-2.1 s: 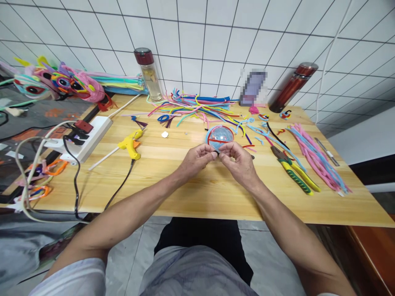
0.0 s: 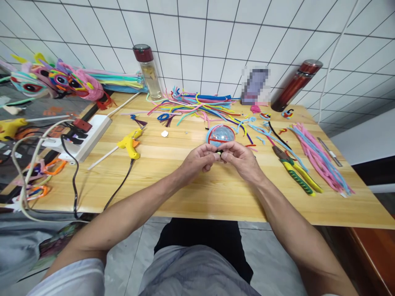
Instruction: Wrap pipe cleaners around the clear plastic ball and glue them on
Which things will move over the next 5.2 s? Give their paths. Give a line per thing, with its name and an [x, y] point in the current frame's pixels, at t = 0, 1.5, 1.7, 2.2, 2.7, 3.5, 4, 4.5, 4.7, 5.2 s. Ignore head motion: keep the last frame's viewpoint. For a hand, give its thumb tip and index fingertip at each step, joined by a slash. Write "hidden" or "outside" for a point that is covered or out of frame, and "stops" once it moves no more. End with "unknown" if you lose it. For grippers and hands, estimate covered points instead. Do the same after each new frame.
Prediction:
small black pipe cleaner coil with yellow center: [220, 153] [220, 152] [221, 154] [222, 157] [223, 160] [223, 158] [220, 151] [222, 156] stops
left hand: [221, 155]/[216, 152] [219, 156]/[219, 152] [219, 157]/[220, 153] [221, 160]/[224, 156] [222, 162]/[222, 160] [220, 155]/[221, 154] [220, 152]/[215, 152] [223, 155]/[217, 157] [224, 157]/[218, 159] [224, 156]/[220, 155]
right hand: [219, 154]/[217, 150] [220, 152]/[224, 150] [220, 153]/[224, 152] [221, 157]/[226, 151] [221, 162]/[225, 154] [221, 160]/[227, 154] [225, 153]/[225, 149] [221, 157]/[223, 153] stops

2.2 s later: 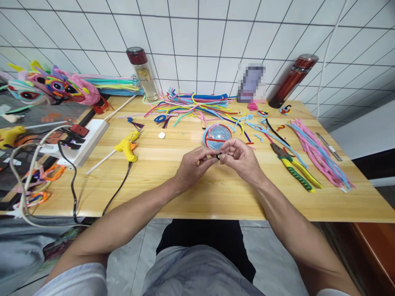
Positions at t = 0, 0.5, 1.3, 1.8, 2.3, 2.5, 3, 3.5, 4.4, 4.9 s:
left hand: [218, 159]/[220, 155] [219, 162]/[218, 160] [216, 155]/[217, 154] [216, 152]/[211, 152] [218, 155]/[214, 157] [220, 156]/[214, 159] [220, 156]/[217, 155] stops
right hand: [217, 156]/[222, 150] [217, 161]/[221, 154] [217, 159]/[223, 153] [220, 153]/[221, 148] [217, 157]/[219, 152] [216, 157]/[217, 153] [217, 156]/[219, 152] [218, 155]/[220, 157] stops

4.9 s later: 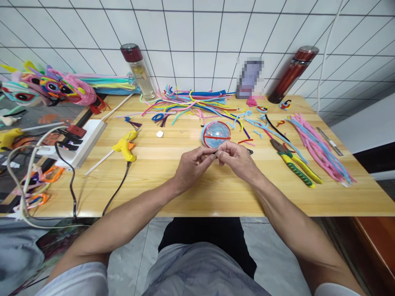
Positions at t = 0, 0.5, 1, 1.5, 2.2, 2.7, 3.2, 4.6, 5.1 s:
small black pipe cleaner coil with yellow center: [215, 154] [216, 152] [213, 153] [236, 144] [257, 138] [249, 130] stops
left hand: [216, 157]/[216, 153] [217, 159]/[215, 150] [216, 157]/[214, 151] [217, 159]/[217, 155] [225, 173]/[225, 178] [192, 123]/[191, 129] unknown
right hand: [214, 153]/[218, 156] [216, 151]/[220, 155] [215, 153]/[217, 152] [239, 142]/[240, 143] [264, 137]/[258, 135] [258, 139]/[257, 138] [258, 126]/[255, 126] [287, 116]/[284, 121] unknown

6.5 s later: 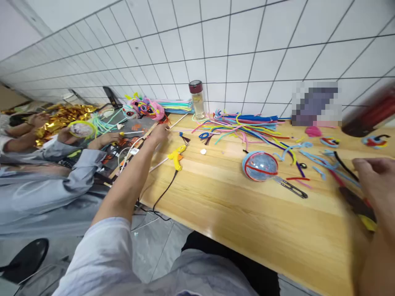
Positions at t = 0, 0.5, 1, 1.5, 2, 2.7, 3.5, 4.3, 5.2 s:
short blue pipe cleaner with dark ends: [182, 136] [181, 134] [203, 133] [234, 169] [234, 172] [236, 176] [236, 191] [236, 161] [241, 171]
left hand: [169, 132]/[169, 131] [180, 134]/[179, 133] [203, 135]/[201, 130] [231, 176]/[228, 168] [232, 178]/[227, 174] [230, 180]/[228, 181] [235, 201]/[227, 199] [236, 164]/[232, 167] [242, 175]/[239, 170]

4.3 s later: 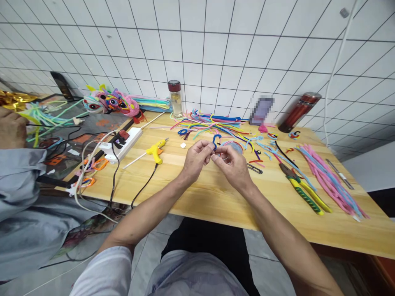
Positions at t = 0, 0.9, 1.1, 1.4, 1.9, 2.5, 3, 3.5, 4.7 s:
short blue pipe cleaner with dark ends: [215, 146] [218, 154] stops
left hand: [216, 144]/[212, 150] [220, 155]/[217, 153] [218, 153]/[216, 155] [216, 151]/[214, 158] [218, 156]/[215, 156] [214, 159]/[214, 160] [217, 158]/[214, 160] stops
right hand: [214, 155]/[217, 153] [220, 156]/[220, 161] stops

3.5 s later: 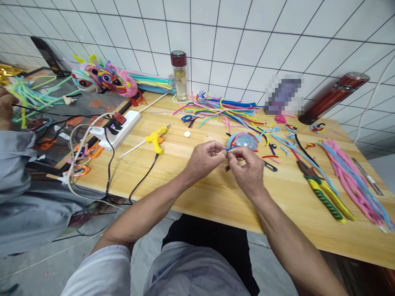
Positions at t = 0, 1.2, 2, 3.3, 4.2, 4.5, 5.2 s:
short blue pipe cleaner with dark ends: [226, 153] [228, 150] [228, 147] [237, 161] [237, 163] [236, 163] [230, 175]
left hand: [229, 153]/[225, 153] [232, 154]/[227, 154] [226, 145]/[222, 152] [238, 166]/[233, 168] [234, 167]/[232, 169] [234, 166]/[231, 168] [225, 174]/[226, 177]
right hand: [231, 155]/[229, 158] [231, 153]/[229, 157] [227, 156]/[226, 163] [238, 163]/[239, 164] [240, 164]/[241, 170] [239, 165]/[239, 166] [278, 182]/[275, 184]

